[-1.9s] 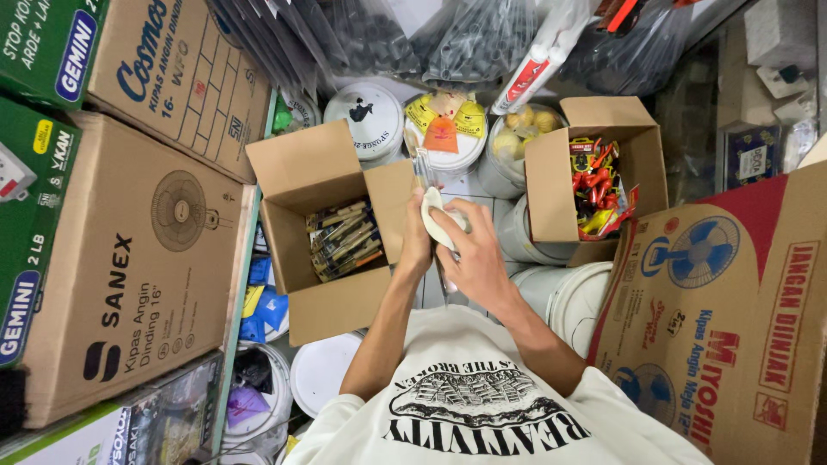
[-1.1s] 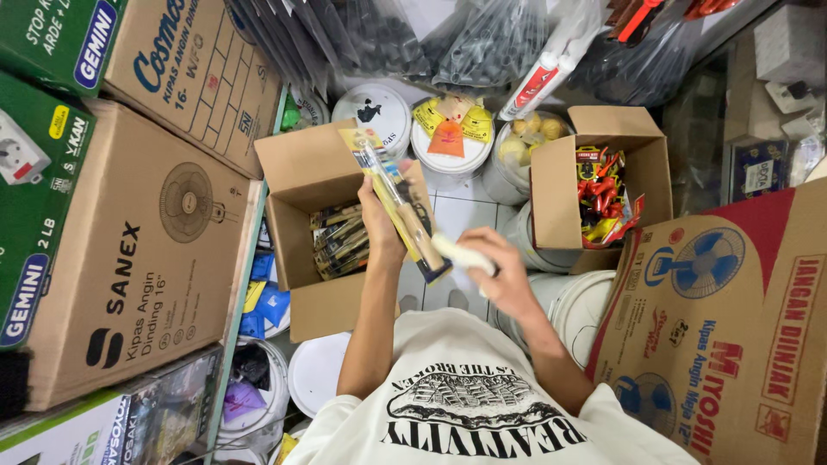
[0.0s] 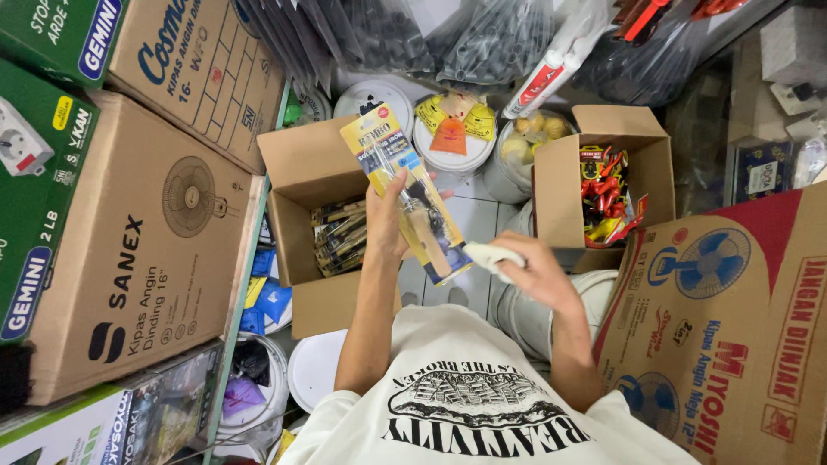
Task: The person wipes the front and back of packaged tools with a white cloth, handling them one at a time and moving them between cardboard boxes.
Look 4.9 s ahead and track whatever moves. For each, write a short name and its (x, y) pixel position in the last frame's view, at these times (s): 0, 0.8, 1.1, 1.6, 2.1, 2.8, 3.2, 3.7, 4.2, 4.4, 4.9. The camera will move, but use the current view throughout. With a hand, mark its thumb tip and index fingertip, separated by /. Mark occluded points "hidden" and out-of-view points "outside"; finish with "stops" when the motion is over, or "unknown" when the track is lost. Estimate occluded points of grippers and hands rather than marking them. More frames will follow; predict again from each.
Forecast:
white cloth: (494, 258) (511, 178) (538, 151) (496, 178) (493, 184) (445, 222) (497, 192) (486, 193) (484, 208) (478, 222) (472, 211)
Rambo soldering iron pack: (406, 196) (450, 236) (457, 240) (451, 239) (441, 234) (428, 219) (448, 223) (444, 228) (440, 203) (446, 201) (447, 218)
left hand: (403, 172)/(413, 165) (470, 227)/(476, 212) (477, 238)/(480, 211) (477, 235)/(475, 200) (459, 221)/(456, 187) (412, 197)/(441, 200) (424, 196)/(469, 213) (422, 197)/(469, 215) (403, 177)/(437, 178) (407, 182)/(418, 167) (413, 194)/(455, 192)
right hand: (500, 266)/(487, 254) (511, 196)/(511, 168) (538, 170)/(542, 139) (507, 191)/(495, 165) (500, 199)/(495, 172) (457, 246)/(440, 214) (500, 208)/(495, 180) (497, 212)/(483, 182) (475, 219)/(478, 195) (462, 223)/(462, 208) (467, 222)/(470, 203)

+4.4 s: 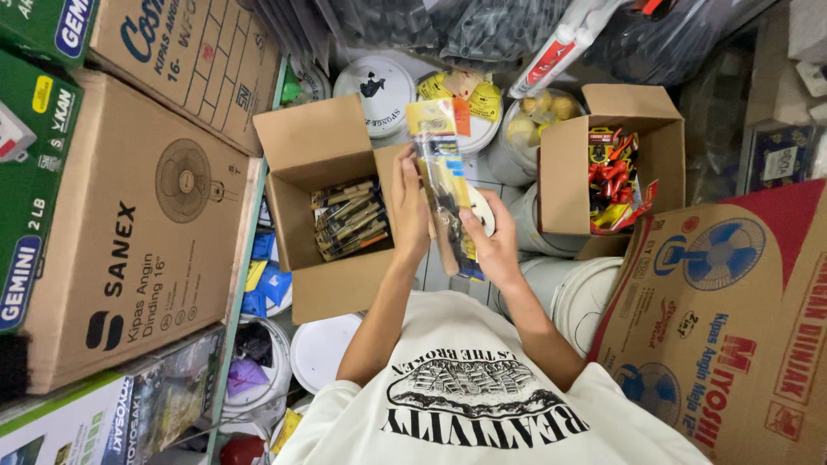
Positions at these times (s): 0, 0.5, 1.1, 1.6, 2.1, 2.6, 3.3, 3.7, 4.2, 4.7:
white cloth: (479, 211) (474, 199) (432, 184) (441, 254) (464, 242) (558, 206) (589, 166) (627, 138) (646, 26) outside
Rambo soldering iron pack: (447, 189) (447, 206) (442, 211) (390, 179) (408, 176) (465, 195) (557, 169) (575, 151) (583, 47) outside
left hand: (407, 167)/(418, 152) (413, 181)/(456, 179) (412, 184)/(432, 175) (358, 162)/(394, 156) (394, 162)/(393, 147) (462, 182)/(432, 156) (565, 202)/(571, 134) (565, 116)/(563, 93) outside outside
right hand: (463, 212)/(463, 196) (469, 211)/(472, 191) (450, 215)/(426, 174) (467, 270)/(431, 254) (492, 257)/(457, 249) (540, 203)/(553, 194) (569, 156)/(571, 146) (605, 124)/(607, 126) (626, 10)/(625, 14) outside

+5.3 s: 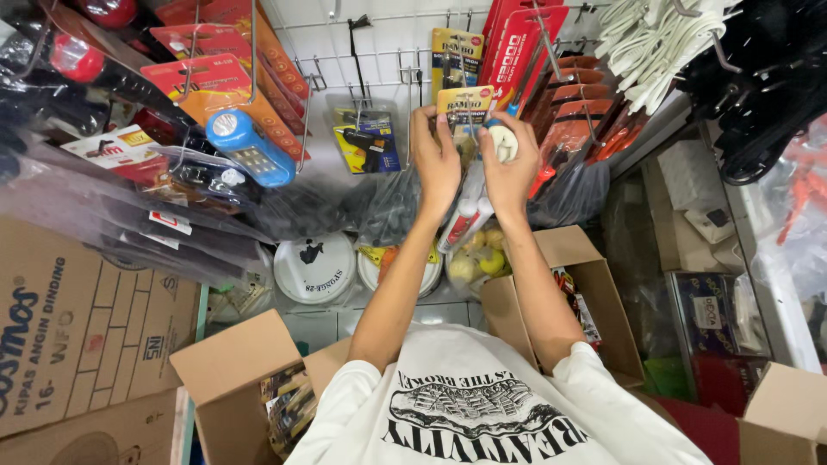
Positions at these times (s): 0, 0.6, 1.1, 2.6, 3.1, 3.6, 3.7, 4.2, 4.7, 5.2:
white cloth: (503, 143) (479, 137) (481, 134) (379, 387) (309, 409) (321, 365) (320, 363) (316, 365) (313, 366) (304, 418)
Rambo soldering iron pack: (467, 136) (467, 104) (468, 94) hidden hidden hidden hidden hidden hidden hidden
Rambo soldering iron pack: hidden hidden hidden hidden hidden (296, 355) (296, 355) (312, 352) (287, 365) (263, 417)
left hand: (439, 116)/(439, 112) (453, 116)/(440, 87) (459, 106)/(451, 74) (330, 427)/(319, 408) outside/(247, 452) (287, 388)/(288, 380) (290, 377)/(292, 373) (297, 369)/(297, 367) (282, 366)/(273, 368) (274, 405)/(260, 388)
right hand: (484, 133)/(495, 117) (463, 128)/(480, 101) (471, 132)/(484, 92) (363, 396)/(360, 382) (292, 417)/(293, 406) (317, 373)/(316, 353) (320, 372)/(313, 349) (332, 356)/(327, 345) (315, 384)/(314, 352) (292, 427)/(293, 402)

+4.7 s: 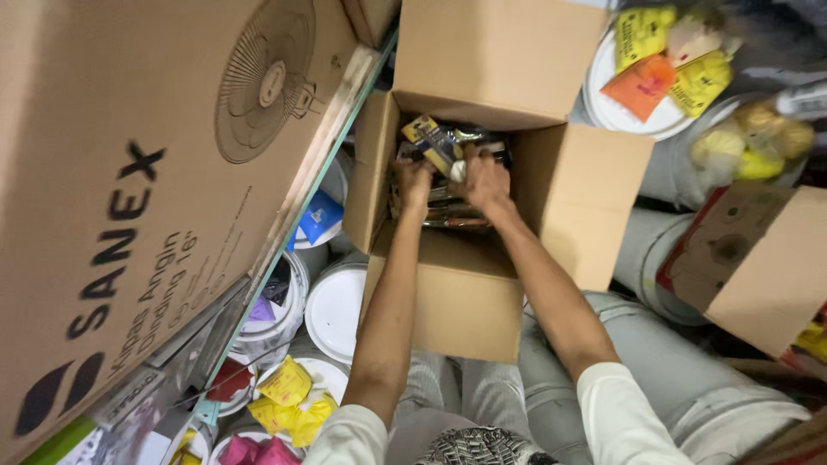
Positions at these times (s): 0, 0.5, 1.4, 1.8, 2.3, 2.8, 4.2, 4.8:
white cloth: (459, 169) (511, 246) (594, 366) (649, 335) (637, 390) (746, 340) (651, 373) (591, 445)
Rambo soldering iron pack: (442, 151) (455, 211) (543, 329) (547, 336) (579, 387) (579, 447) outside (516, 357)
left hand: (432, 148)/(417, 143) (455, 199)/(431, 164) (554, 368)/(513, 236) (552, 372)/(536, 256) (526, 410)/(567, 328) (533, 455)/(563, 385) outside/(573, 377) (527, 357)/(521, 316)
right hand: (452, 191)/(469, 153) (489, 247)/(506, 216) (585, 378)/(585, 351) (635, 329)/(686, 320) (604, 375)/(645, 380) (746, 330)/(787, 331) (624, 375)/(642, 354) (575, 459)/(588, 413)

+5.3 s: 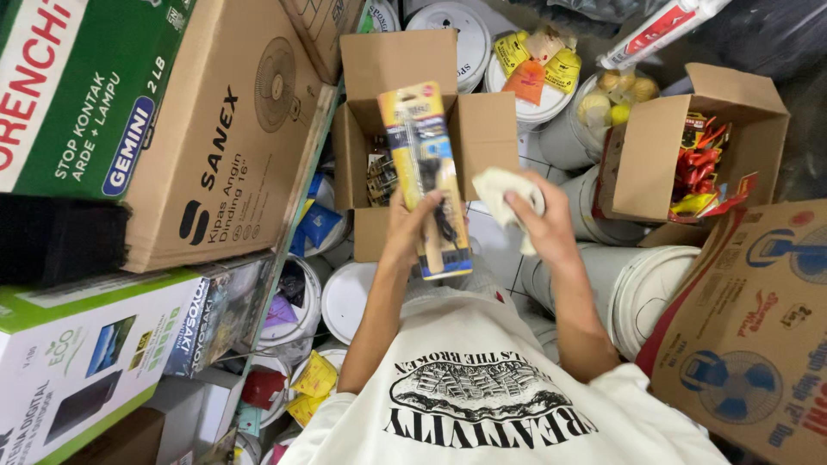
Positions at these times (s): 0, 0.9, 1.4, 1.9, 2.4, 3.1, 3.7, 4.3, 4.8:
white cloth: (508, 199) (490, 211) (470, 242) (443, 195) (440, 236) (457, 259) (456, 240) (492, 144) (516, 155)
Rambo soldering iron pack: (426, 181) (396, 155) (387, 163) (423, 160) (396, 168) (378, 166) (395, 173) (458, 214) (470, 220)
left hand: (439, 196)/(436, 180) (406, 152)/(417, 142) (366, 171)/(410, 152) (419, 174)/(444, 156) (383, 165)/(398, 131) (349, 161)/(371, 121) (365, 158)/(401, 129) (439, 191)/(483, 202) (456, 191)/(494, 196)
right hand: (509, 196)/(505, 188) (483, 211)/(490, 200) (465, 244)/(470, 234) (442, 196)/(442, 174) (441, 240)/(436, 219) (461, 264)/(452, 245) (465, 255)/(453, 234) (497, 145)/(495, 121) (522, 161)/(524, 140)

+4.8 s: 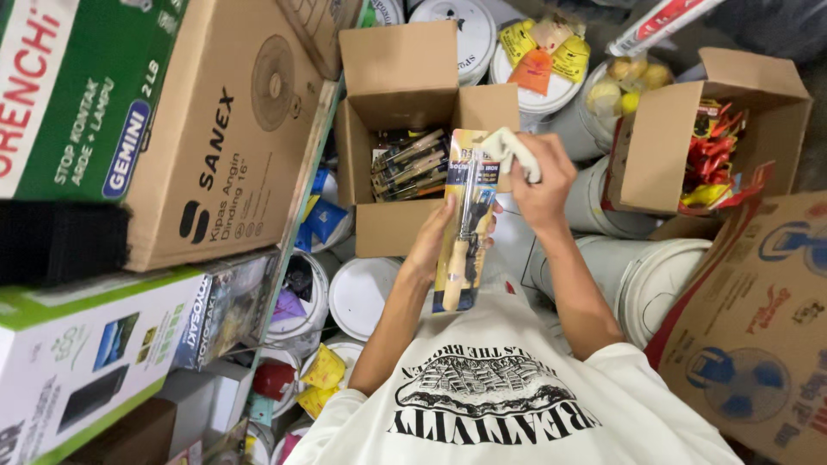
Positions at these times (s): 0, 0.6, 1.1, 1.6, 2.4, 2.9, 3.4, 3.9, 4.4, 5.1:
white cloth: (512, 151) (601, 162) (731, 88) (796, 17) outside outside outside outside outside (566, 142)
Rambo soldering iron pack: (465, 220) (552, 165) (688, 103) (742, 33) outside outside outside outside outside hidden
left hand: (450, 190)/(490, 195) (528, 145)/(545, 147) (654, 84)/(664, 81) outside outside outside outside outside outside (526, 141)/(531, 134)
right hand: (518, 157)/(519, 135) (596, 158)/(589, 127) (713, 66)/(699, 76) outside/(760, 9) outside outside outside outside outside (562, 136)/(562, 125)

